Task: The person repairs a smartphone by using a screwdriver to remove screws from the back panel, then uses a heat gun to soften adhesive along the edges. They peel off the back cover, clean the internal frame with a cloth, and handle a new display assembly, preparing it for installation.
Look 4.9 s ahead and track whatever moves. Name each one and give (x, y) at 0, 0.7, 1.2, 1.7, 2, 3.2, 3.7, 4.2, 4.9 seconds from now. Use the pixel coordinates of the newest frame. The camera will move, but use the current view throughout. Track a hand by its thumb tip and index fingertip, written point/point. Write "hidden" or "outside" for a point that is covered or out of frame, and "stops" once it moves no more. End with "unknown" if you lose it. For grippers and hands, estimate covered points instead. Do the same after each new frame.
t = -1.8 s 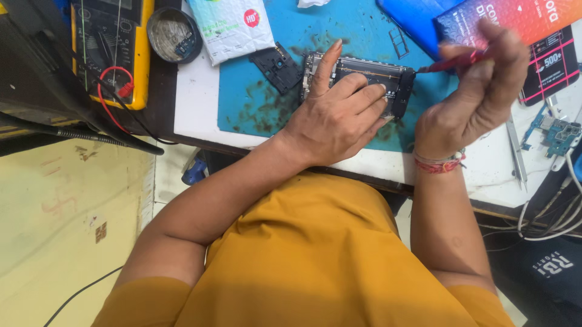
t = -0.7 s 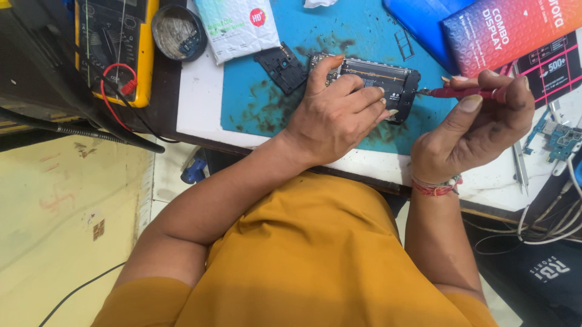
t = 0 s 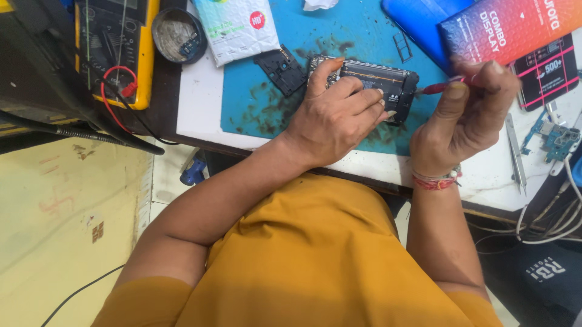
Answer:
red precision screwdriver: (447, 85) (452, 85) (461, 108) (458, 105) (437, 113) (443, 100) (450, 104) (451, 93) (435, 83)
right hand: (466, 86)/(494, 60) (464, 88)/(504, 62) (476, 114)/(528, 100) (469, 110)/(518, 96) (432, 112)/(457, 109) (469, 112)/(494, 86) (466, 110)/(517, 92) (459, 98)/(508, 81) (426, 80)/(448, 67)

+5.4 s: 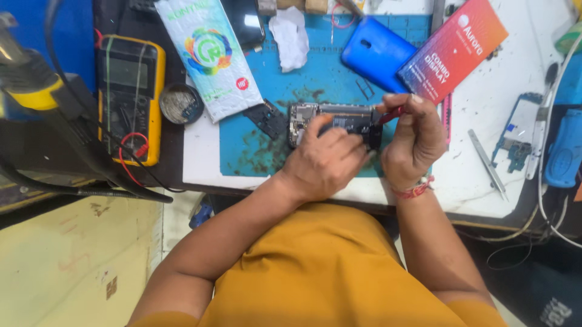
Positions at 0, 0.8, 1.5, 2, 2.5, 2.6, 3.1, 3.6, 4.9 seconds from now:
red precision screwdriver: (391, 114) (391, 141) (399, 124) (404, 121) (430, 139) (422, 143) (408, 150) (396, 153) (394, 149)
opened black smartphone: (336, 126) (342, 148) (344, 138) (338, 136) (333, 133) stops
left hand: (367, 158)/(362, 151) (367, 172)/(361, 121) (369, 163)/(362, 115) (365, 163)/(360, 117) (358, 153)/(355, 143) stops
right hand: (405, 113)/(410, 101) (397, 131)/(399, 119) (404, 125)/(411, 110) (401, 124)/(415, 108) (442, 144)/(474, 132) (436, 148)/(466, 136) (416, 156)/(440, 145) (397, 151)/(413, 147) (394, 146)/(409, 138)

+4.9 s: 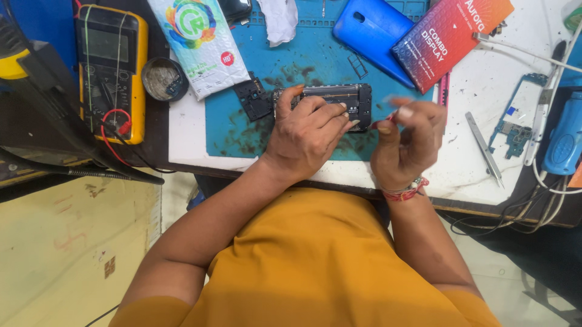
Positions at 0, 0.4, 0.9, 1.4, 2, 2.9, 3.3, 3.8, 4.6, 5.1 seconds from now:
red precision screwdriver: (386, 121) (389, 116) (384, 117) (357, 145) (421, 114) (398, 125) (394, 129) (366, 129) (366, 126) (377, 104)
opened black smartphone: (323, 108) (320, 108) (319, 107) (315, 108) (319, 110) (319, 110) (318, 110) (317, 110) (315, 100) (298, 102)
left hand: (348, 126)/(344, 118) (347, 126)/(343, 117) (346, 124)/(342, 116) (344, 124)/(341, 116) (347, 128)/(346, 119) (347, 127)/(343, 121) (347, 127)/(342, 121) (345, 128)/(341, 122) (343, 125)/(336, 67) outside
right hand: (385, 118)/(400, 109) (403, 116)/(407, 98) (395, 119)/(406, 101) (387, 103)/(393, 88) (421, 116)/(477, 95) (401, 130)/(440, 120) (398, 133)/(434, 124) (372, 126)/(384, 124) (364, 120)/(379, 113) (383, 100)/(403, 84)

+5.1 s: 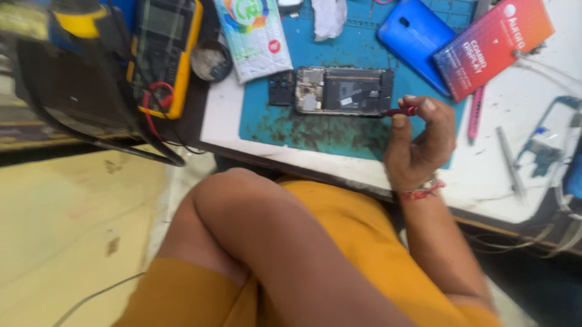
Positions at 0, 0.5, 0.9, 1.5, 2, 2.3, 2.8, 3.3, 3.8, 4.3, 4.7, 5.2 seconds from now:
red precision screwdriver: (401, 111) (384, 118) (381, 116) (368, 125) (430, 119) (433, 124) (430, 113) (409, 121) (412, 116) (449, 108) (428, 89) (421, 92)
opened black smartphone: (344, 91) (344, 91) (344, 91) (330, 97) (335, 102) (338, 108) (331, 104) (331, 104) (331, 104) (331, 104) (331, 103) (336, 78)
left hand: outside/(482, 326) (426, 295)/(447, 270) (360, 152)/(366, 130) (355, 138)/(353, 125) (372, 133)/(374, 124) (378, 135)/(374, 127) (353, 83)/(350, 80) (373, 132)/(376, 128) (371, 127)/(372, 131) (334, 95)/(315, 72) (334, 133)/(338, 82) (341, 80)/(332, 70)
right hand: (402, 111)/(423, 98) (389, 124)/(398, 116) (390, 124)/(395, 109) (376, 120)/(384, 107) (444, 126)/(468, 110) (450, 129)/(476, 115) (432, 117)/(455, 100) (419, 124)/(435, 110) (433, 122)/(454, 112) (482, 115)/(504, 103) (424, 100)/(437, 90) (417, 100)/(429, 90)

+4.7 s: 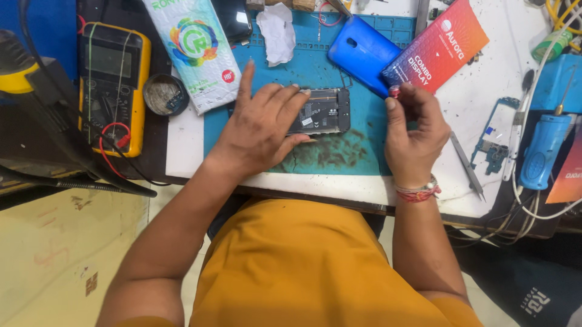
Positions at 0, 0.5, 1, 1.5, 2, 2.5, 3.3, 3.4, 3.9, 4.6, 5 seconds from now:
red precision screwdriver: (395, 92) (387, 95) (397, 119) (381, 118) (361, 117) (365, 112) (362, 118) (371, 111) (368, 114) (414, 106) (379, 113)
opened black smartphone: (303, 112) (305, 86) (313, 142) (315, 143) (311, 144) (311, 145) (313, 144) stops
left hand: (309, 144)/(305, 93) (307, 92)/(297, 82) (324, 173)/(319, 143) (325, 168)/(318, 140) (324, 168)/(316, 140) (324, 169)/(316, 140) (326, 168)/(317, 140) (326, 168)/(317, 140) (325, 168)/(318, 140) (302, 99)/(307, 74) (299, 166)/(286, 118)
right hand: (392, 100)/(404, 89) (386, 102)/(396, 91) (415, 117)/(432, 108) (395, 116)/(413, 108) (360, 120)/(369, 106) (368, 115)/(371, 98) (371, 116)/(373, 99) (373, 117)/(376, 99) (376, 113)/(387, 92) (416, 110)/(446, 88) (384, 106)/(389, 94)

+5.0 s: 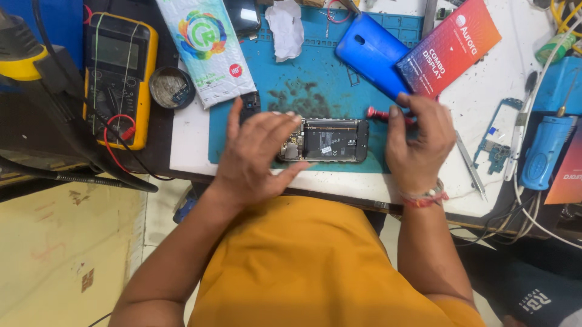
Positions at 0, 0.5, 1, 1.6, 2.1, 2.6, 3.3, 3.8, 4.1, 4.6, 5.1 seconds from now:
opened black smartphone: (322, 140) (320, 145) (321, 146) (318, 144) (321, 142) (318, 143) (330, 149) stops
pink utility knife: (431, 122) (431, 122) (431, 122) (431, 122) (431, 122) (432, 126) (439, 158) (433, 161) (434, 158) (435, 141) (413, 114)
left hand: (307, 167)/(297, 118) (328, 170)/(324, 119) (329, 174)/(318, 127) (328, 173)/(314, 135) (330, 171)/(315, 134) (331, 173)/(323, 137) (337, 170)/(318, 159) (337, 168)/(319, 157) (336, 168)/(318, 160) (334, 165)/(317, 164) (332, 165)/(316, 162)
right hand: (396, 109)/(402, 97) (356, 151)/(372, 129) (355, 141)/(371, 118) (351, 140)/(365, 126) (376, 143)/(383, 134) (432, 136)/(440, 137) (397, 149)/(406, 141) (389, 150)/(400, 142) (385, 149)/(395, 144) (388, 145)/(393, 138) (389, 125)/(378, 128)

